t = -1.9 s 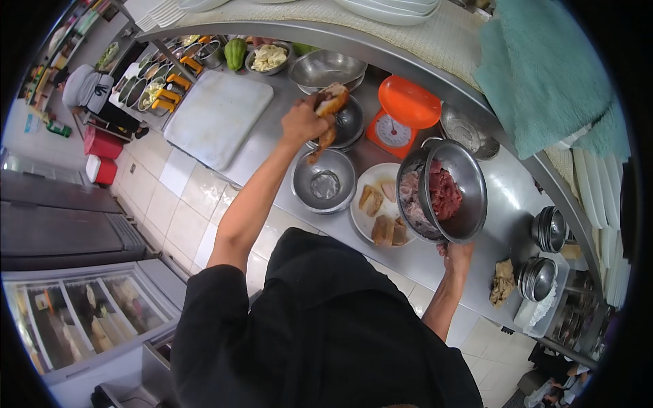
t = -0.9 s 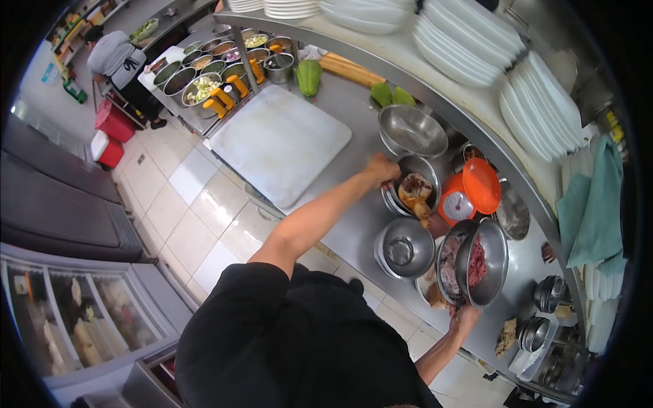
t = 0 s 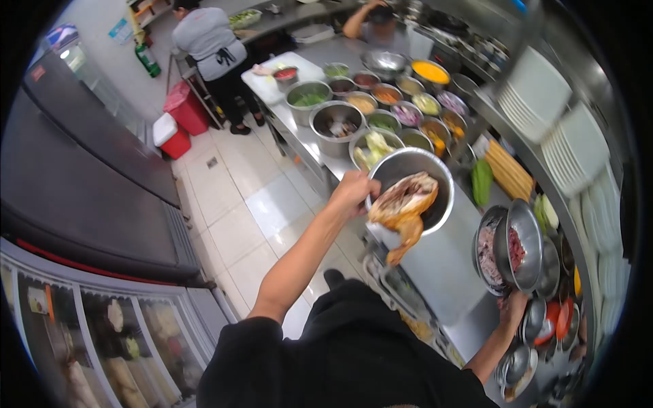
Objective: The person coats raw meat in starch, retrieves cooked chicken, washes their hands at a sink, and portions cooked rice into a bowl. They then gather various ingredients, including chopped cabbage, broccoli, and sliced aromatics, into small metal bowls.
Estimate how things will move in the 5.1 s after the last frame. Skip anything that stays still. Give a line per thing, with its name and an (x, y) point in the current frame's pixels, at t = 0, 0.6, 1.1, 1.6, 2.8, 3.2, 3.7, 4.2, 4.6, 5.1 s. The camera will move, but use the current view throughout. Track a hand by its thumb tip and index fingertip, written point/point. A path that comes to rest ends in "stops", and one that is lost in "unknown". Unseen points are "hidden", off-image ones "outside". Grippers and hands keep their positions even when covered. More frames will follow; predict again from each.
cooked chicken leg quarter: (404, 206) (187, 58) (248, 34) (301, 45) hidden hidden hidden hidden hidden hidden
medium steel bowl: (411, 191) (209, 89) (255, 38) (300, 43) hidden hidden hidden hidden hidden hidden
stacked steel bowls of raw meat: (509, 248) (268, 31) (288, 16) (312, 31) hidden hidden hidden hidden hidden hidden
left hand: (377, 192)/(374, 193) (197, 110)/(196, 109) (251, 51)/(250, 51) (297, 51)/(297, 53) (155, 104)/(157, 107) (145, 118)/(146, 120) (153, 81)/(154, 82) (172, 57)/(174, 58) (192, 45)/(195, 46) (203, 37)/(205, 38)
right hand: (516, 277)/(514, 277) (352, 78)/(351, 80) (341, 49)/(341, 51) (349, 63)/(352, 66) (167, 72)/(169, 73) (167, 64)/(167, 64) (188, 50)/(188, 49) (206, 38)/(205, 39) (213, 40)/(213, 40) (209, 35)/(209, 36)

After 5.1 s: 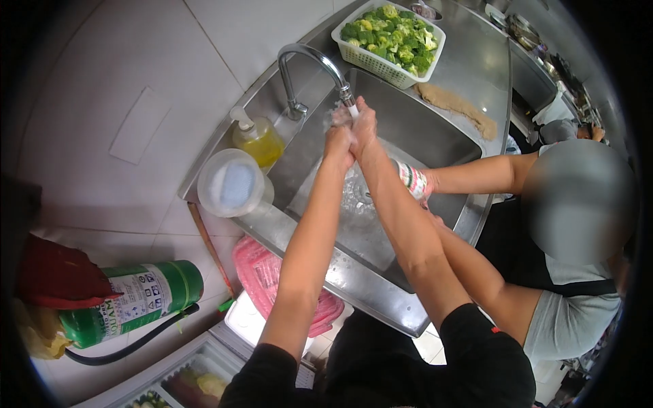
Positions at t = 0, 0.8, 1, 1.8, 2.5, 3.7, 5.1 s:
left hand: (347, 115)/(355, 116) (338, 112)/(356, 109) (351, 115)/(364, 112) (341, 105)/(349, 108) (304, 144)/(314, 142) (525, 376)/(519, 371) (572, 369)/(571, 365)
right hand: (359, 101)/(349, 100) (350, 115)/(353, 115) (352, 109)/(349, 114) (338, 109)/(335, 113) (304, 150)/(297, 148) (524, 372)/(513, 363) (503, 398)/(499, 399)

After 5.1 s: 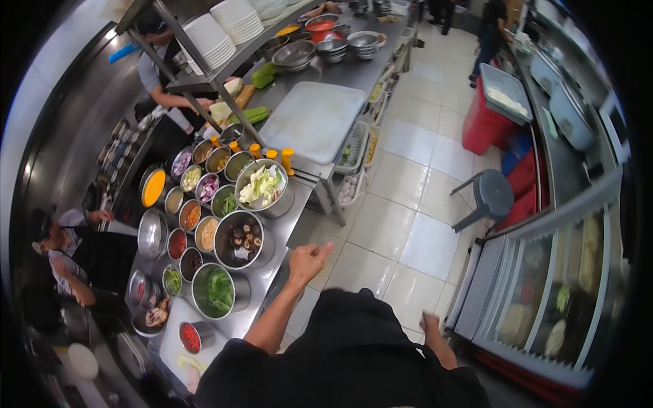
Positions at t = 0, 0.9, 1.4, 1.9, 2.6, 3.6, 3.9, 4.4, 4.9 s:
small steel bowl: hidden (357, 1) (357, 1) (357, 1) outside outside (445, 27) (493, 76) (497, 78)
left hand: (330, 246)/(319, 258) (412, 61)/(407, 61) (392, 21)/(390, 24) outside/(367, 4) (360, 1)/(356, 4) outside (440, 23)/(439, 24) (489, 72)/(488, 72) (495, 69)/(493, 69)
right hand: (421, 312)/(423, 315) (456, 209)/(455, 216) (442, 69)/(442, 73) (450, 76)/(450, 77) (444, 50)/(444, 52) (486, 79)/(488, 82) (496, 80)/(495, 87) (507, 84)/(507, 84) (498, 70)/(496, 71)

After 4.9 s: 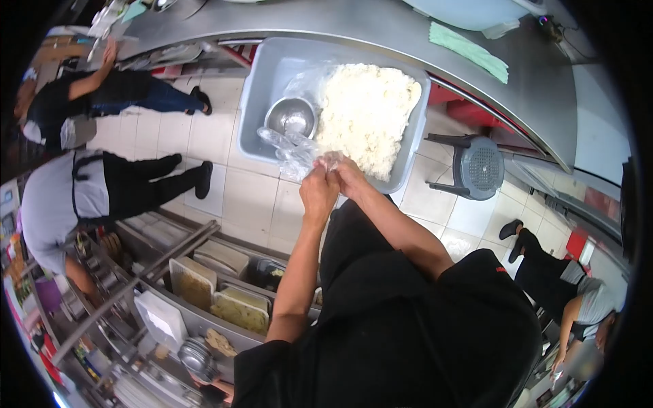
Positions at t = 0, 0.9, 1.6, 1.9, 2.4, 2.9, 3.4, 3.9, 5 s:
small steel bowl: (291, 120) (291, 120) (296, 132) (321, 130) (290, 141) (296, 141) (294, 148) (286, 148) (278, 195)
portion of cooked white rice: hidden hidden (336, 101) (307, 124) (288, 137) (292, 137) (296, 146) (286, 147) (273, 199)
left hand: (332, 174)/(328, 179) (287, 154)/(273, 145) (282, 146)/(286, 147) (306, 146)/(309, 142) (280, 162)/(284, 159) (286, 161)/(288, 155) (288, 169)/(289, 165) (281, 171)/(282, 166) (285, 231)/(282, 216)
right hand: (324, 156)/(320, 158) (348, 156)/(341, 120) (328, 111)/(335, 96) (297, 132)/(306, 118) (379, 158)/(354, 155) (338, 139)/(346, 118) (341, 147)/(325, 124) (336, 123)/(332, 113) (340, 161)/(323, 143)

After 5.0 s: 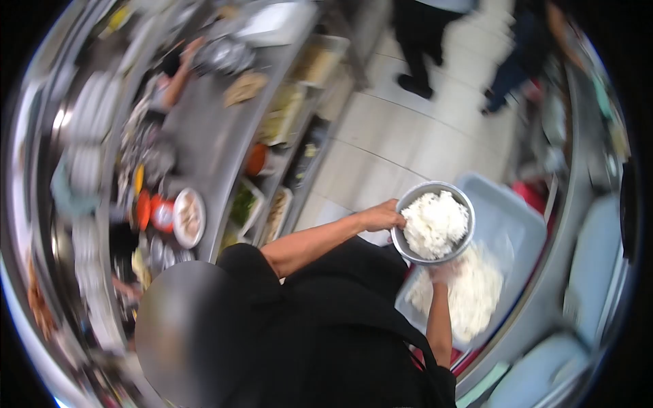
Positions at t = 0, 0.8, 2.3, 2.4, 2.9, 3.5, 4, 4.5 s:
small steel bowl: (433, 222) (132, 207) (138, 211) (136, 210) (161, 178) (302, 210) (406, 240) (407, 227)
portion of cooked white rice: (435, 223) (132, 207) (139, 212) (137, 211) (160, 177) (302, 211) (402, 241) (409, 227)
left hand: (402, 228)/(413, 224) (137, 217)/(139, 213) (142, 224)/(144, 223) (141, 223)/(142, 222) (158, 200)/(161, 195) (284, 225)/(294, 213) (377, 245)/(392, 233) (376, 241)/(386, 226)
right hand: (428, 260)/(448, 247) (425, 247)/(439, 241) (414, 252)/(429, 251) (422, 256)/(437, 254) (427, 247)/(442, 245) (347, 223)/(357, 202) (413, 249)/(440, 219) (428, 285)/(441, 280)

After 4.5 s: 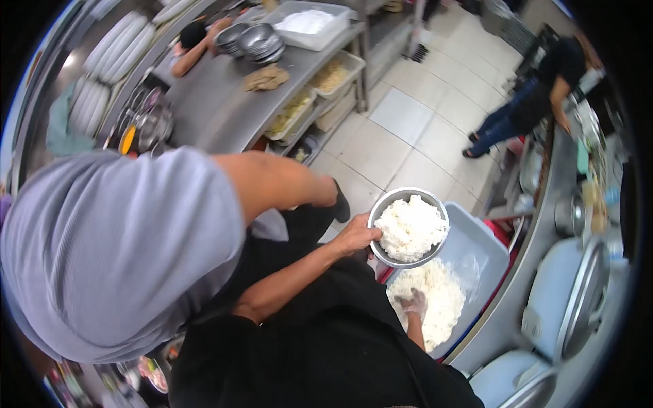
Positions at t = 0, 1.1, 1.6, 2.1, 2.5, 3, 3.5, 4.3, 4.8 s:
small steel bowl: (408, 227) (204, 74) (205, 61) (205, 61) (205, 61) (205, 61) (205, 61) (205, 61) hidden
portion of cooked white rice: (410, 227) (205, 73) (205, 60) (205, 60) (205, 60) (205, 60) (205, 60) (205, 60) hidden
empty steel bowl: (130, 218) (130, 218) (130, 218) (130, 218) (130, 218) (130, 218) (135, 220) (136, 237) (218, 311)
left hand: (380, 235)/(388, 225) (206, 81)/(206, 83) (202, 69)/(207, 72) (383, 150)/(384, 154) (442, 230)/(437, 234) (253, 159)/(249, 160) (126, 237)/(124, 238) (128, 257)/(127, 256) (217, 324)/(217, 328)
right hand: (400, 296)/(411, 293) (423, 259)/(421, 264) (407, 187)/(412, 197) (385, 133)/(381, 137) (426, 327)/(419, 326) (400, 265)/(405, 266) (279, 226)/(283, 222) (206, 254)/(209, 249) (186, 275)/(182, 267)

